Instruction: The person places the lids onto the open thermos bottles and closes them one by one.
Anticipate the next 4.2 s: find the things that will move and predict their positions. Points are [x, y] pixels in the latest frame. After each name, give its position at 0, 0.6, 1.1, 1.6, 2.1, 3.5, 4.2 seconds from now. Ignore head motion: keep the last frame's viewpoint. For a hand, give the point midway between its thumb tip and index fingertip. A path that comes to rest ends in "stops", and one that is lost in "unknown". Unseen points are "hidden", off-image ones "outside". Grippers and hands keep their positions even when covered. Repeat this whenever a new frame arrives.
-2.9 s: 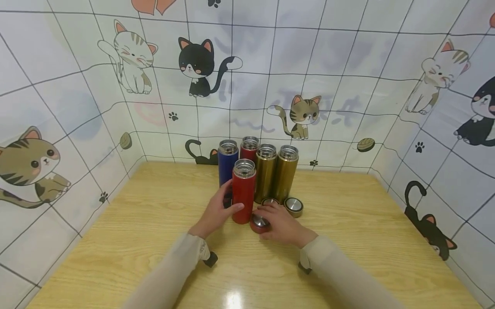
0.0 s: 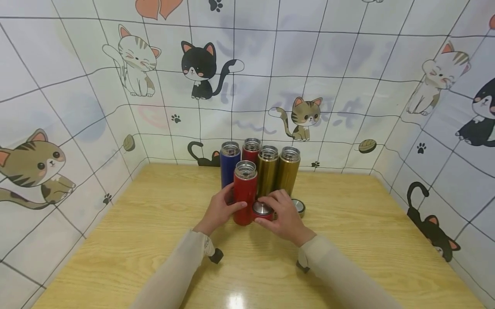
red lid with steel top: [263, 210] [263, 204] [264, 198] [264, 194] [265, 191] [264, 182] [263, 179]
right hand: [260, 210] [262, 204] [264, 200] [266, 196] [267, 192] [267, 182] [266, 179]

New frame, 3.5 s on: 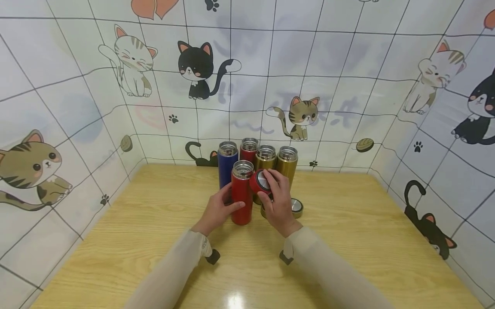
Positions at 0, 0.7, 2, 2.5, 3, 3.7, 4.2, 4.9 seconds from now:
red lid with steel top: [261, 182] [260, 179] [253, 169] [247, 164] [244, 163] stops
right hand: [264, 181] [264, 178] [254, 167] [245, 163] [241, 162] [244, 168] stops

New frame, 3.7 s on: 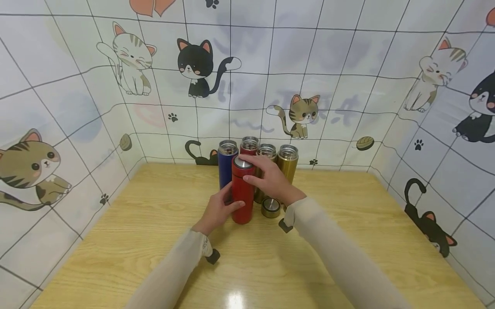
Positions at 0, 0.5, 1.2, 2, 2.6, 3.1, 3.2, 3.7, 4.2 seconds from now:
left hand: [245, 190] [245, 182] [246, 176] stops

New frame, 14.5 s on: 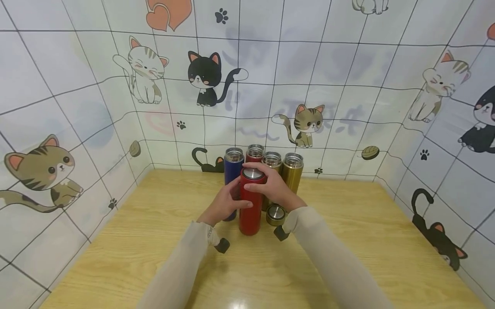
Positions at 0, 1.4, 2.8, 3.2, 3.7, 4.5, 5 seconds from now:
bright red thermos bottle: [251, 205] [252, 206] [234, 207] [224, 208] [218, 208] [209, 207] [204, 206]
red lid with steel top: [253, 176] [253, 177] [234, 177] [222, 177] [215, 177] [206, 176] [200, 176]
left hand: [254, 188] [256, 189] [238, 192] [228, 192] [220, 193] [212, 192] [207, 192]
right hand: [248, 175] [248, 174] [253, 188] [247, 201] [238, 210] [229, 216] [229, 218]

